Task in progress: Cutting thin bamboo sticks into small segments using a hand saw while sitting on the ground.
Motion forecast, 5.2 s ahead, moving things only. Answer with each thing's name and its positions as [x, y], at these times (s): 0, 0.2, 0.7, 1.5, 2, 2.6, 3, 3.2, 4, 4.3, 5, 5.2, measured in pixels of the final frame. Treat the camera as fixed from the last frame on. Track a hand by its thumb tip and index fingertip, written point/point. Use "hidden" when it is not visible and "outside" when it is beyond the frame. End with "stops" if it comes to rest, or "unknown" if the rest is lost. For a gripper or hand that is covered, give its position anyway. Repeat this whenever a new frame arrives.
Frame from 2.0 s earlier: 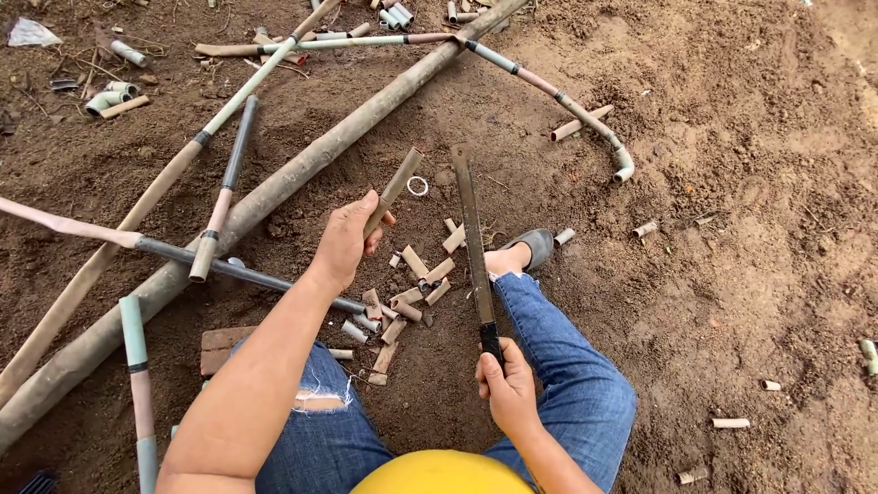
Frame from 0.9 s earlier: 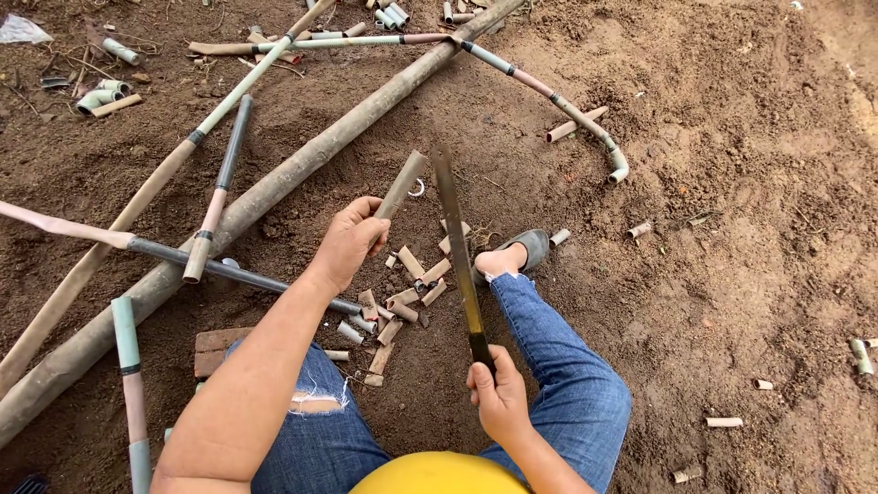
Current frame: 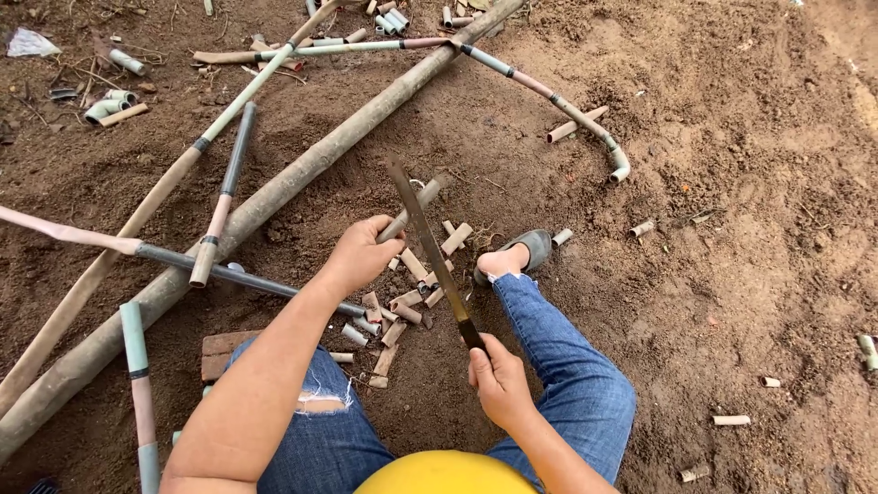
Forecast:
short grey-brown tube stick: [407, 213] [407, 215] [412, 226] [431, 250] [407, 225] [409, 221] [412, 219] [412, 219] [415, 219] [416, 219] [407, 216] [402, 223]
saw blade with black handle: [436, 261] [427, 265] [429, 262] [425, 250] [410, 241] [424, 240] [421, 243] [420, 246] [428, 242] [423, 244] [419, 252] [408, 247]
left hand: [400, 245]/[405, 246] [400, 242]/[409, 236] [405, 241]/[388, 248] [411, 266]/[400, 270] [396, 241]/[378, 253] [402, 234]/[382, 247] [403, 230]/[381, 242] [405, 234]/[385, 246] [404, 228]/[386, 239] [403, 230]/[388, 241] [396, 232]/[378, 245] [388, 238]/[373, 252]
right hand: [473, 353]/[463, 340] [472, 354]/[465, 334] [471, 359]/[469, 318] [463, 340]/[459, 290] [458, 343]/[455, 293] [459, 345]/[460, 294] [459, 345]/[458, 296] [459, 344]/[459, 296] [460, 345]/[461, 299] [460, 345]/[458, 299] stops

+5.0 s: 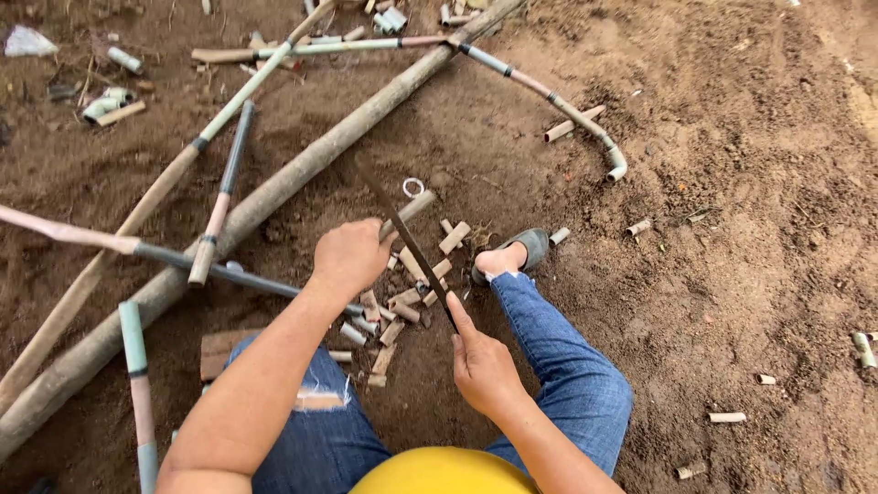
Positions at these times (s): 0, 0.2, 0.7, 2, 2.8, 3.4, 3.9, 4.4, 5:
short grey-brown tube stick: [402, 217] [397, 224] [385, 221] [385, 224] [391, 229] [386, 221] stops
saw blade with black handle: [414, 252] [403, 248] [396, 244] [398, 254] [399, 251] [400, 252] [404, 261] [406, 265] [422, 266]
left hand: [391, 233]/[373, 246] [383, 240]/[368, 253] [373, 236]/[358, 252] [370, 240]/[356, 256] [376, 247]/[361, 260] [375, 239]/[360, 254] [368, 231]/[370, 259] [368, 218]/[362, 256] [365, 206]/[358, 250]

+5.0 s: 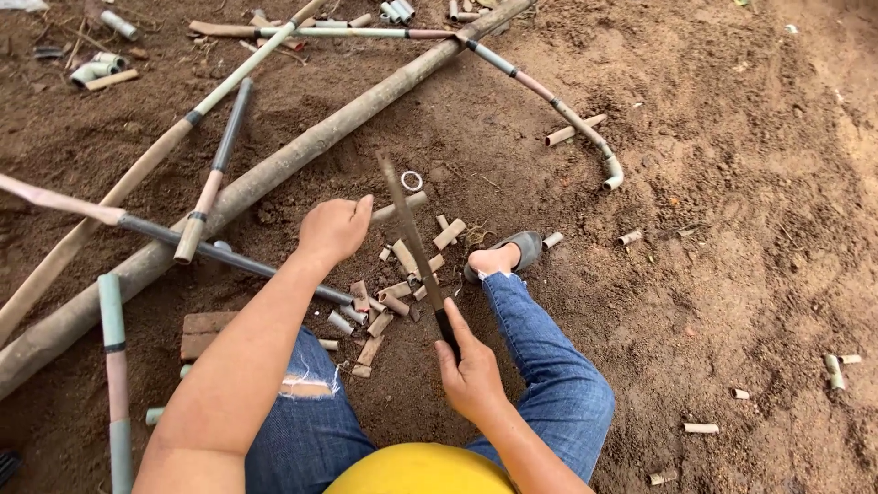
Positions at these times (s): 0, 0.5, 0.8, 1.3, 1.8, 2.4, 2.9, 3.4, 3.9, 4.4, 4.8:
short grey-brown tube stick: [390, 210] [394, 214] [395, 212] [394, 217] [390, 206] [391, 218] [380, 206] [386, 210] [393, 219] [390, 225] [364, 201]
saw blade with black handle: [421, 261] [408, 255] [410, 255] [409, 253] [410, 253] [410, 260] [406, 267] [403, 263] [399, 277] [410, 272] [422, 267]
left hand: [367, 196]/[357, 239] [371, 199]/[364, 239] [369, 218]/[375, 235] [383, 228]/[371, 238] [375, 231]/[363, 239] [378, 239]/[365, 244] [368, 229]/[353, 237] [381, 237]/[359, 246] [384, 239]/[368, 240] [380, 249]/[371, 235] [361, 226]/[352, 221]
right hand: [443, 349]/[449, 301] [444, 348]/[443, 302] [446, 346]/[444, 300] [451, 338]/[443, 295] [455, 342]/[447, 299] [452, 342]/[442, 300] [452, 350]/[443, 307] [449, 358]/[442, 310] [436, 376]/[434, 325] [433, 362]/[437, 308] [433, 364]/[451, 311]

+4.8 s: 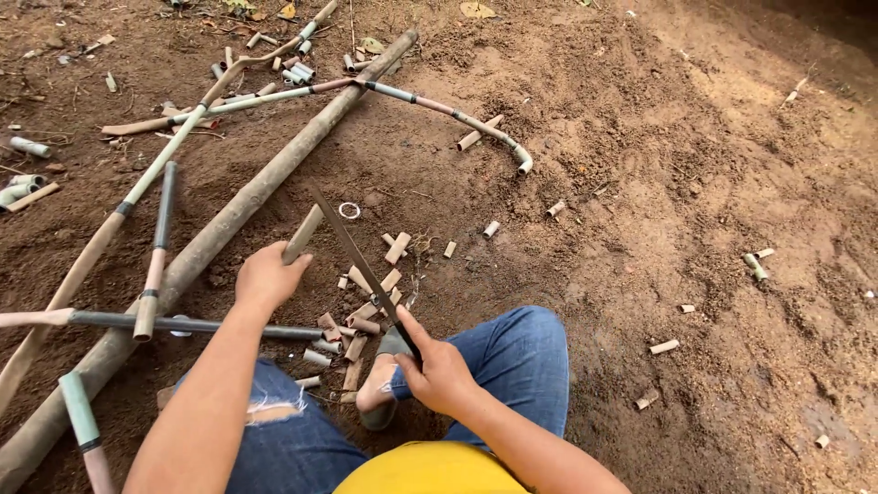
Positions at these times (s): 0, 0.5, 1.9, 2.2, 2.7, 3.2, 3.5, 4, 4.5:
short grey-brown tube stick: [302, 236] [221, 259] [231, 270] [253, 258] [277, 260] [280, 253] [264, 249] [283, 252] [258, 248]
saw blade with black handle: [366, 274] [352, 269] [336, 254] [327, 224] [292, 264] [285, 272] [283, 277] [293, 271] [290, 284]
left hand: [304, 259]/[296, 258] [204, 258]/[243, 263] [206, 269]/[254, 284] [226, 258]/[246, 293] [251, 262]/[259, 295] [251, 256]/[262, 288] [232, 252]/[244, 285] [254, 257]/[262, 289] [226, 254]/[241, 286]
right hand: [401, 359]/[403, 305] [398, 352]/[393, 303] [378, 328]/[380, 278] [374, 301]/[362, 278] [353, 317]/[337, 304] [349, 326]/[333, 303] [352, 330]/[336, 310] [352, 321]/[340, 304] [349, 326]/[336, 312]

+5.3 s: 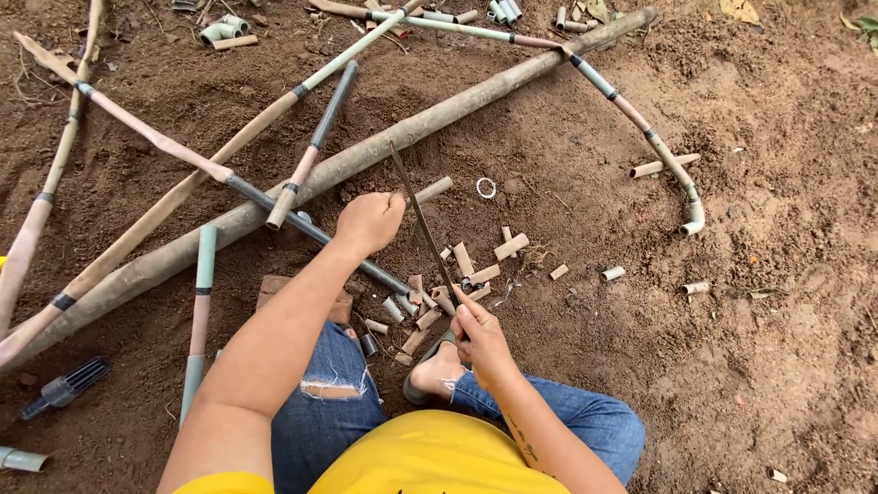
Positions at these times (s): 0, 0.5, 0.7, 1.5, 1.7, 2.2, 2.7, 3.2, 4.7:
short grey-brown tube stick: [421, 196] [446, 234] [428, 204] [405, 192] [439, 239] [420, 206] [429, 210] [433, 215] [409, 193]
left hand: [399, 198]/[396, 216] [423, 245]/[417, 247] [413, 222]/[400, 225] [396, 204]/[373, 221] [417, 244]/[404, 253] [409, 217]/[387, 234] [418, 220]/[397, 235] [421, 226]/[404, 240] [399, 207]/[380, 228]

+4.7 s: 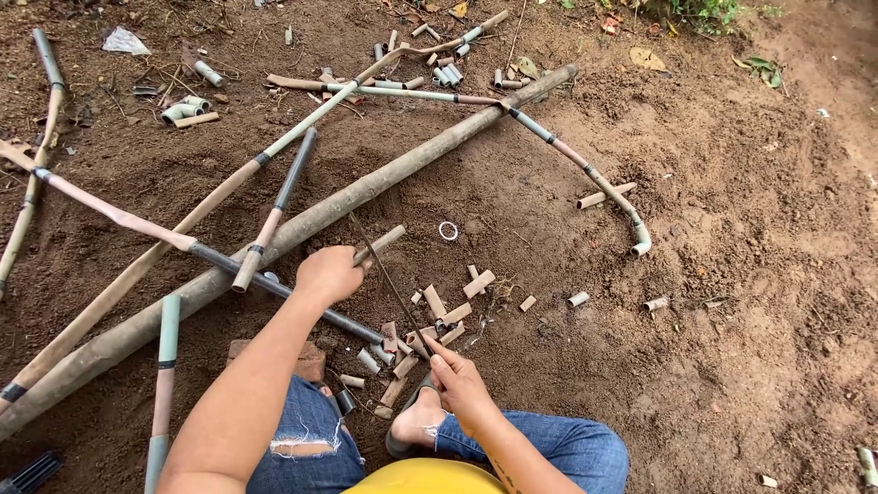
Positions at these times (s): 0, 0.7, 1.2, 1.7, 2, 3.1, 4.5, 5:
short grey-brown tube stick: [376, 247] [402, 280] [385, 258] [398, 265] [397, 265] [393, 259] [416, 278] [399, 263]
saw blade with black handle: [392, 288] [399, 281] [393, 286] [402, 281] [401, 283] [404, 290] [412, 280] [404, 284]
left hand: [367, 262]/[350, 282] [384, 291]/[370, 303] [371, 272]/[356, 289] [379, 280]/[366, 291] [382, 278]/[368, 294] [380, 265]/[372, 274] [399, 290]/[387, 300] [390, 278]/[375, 293]

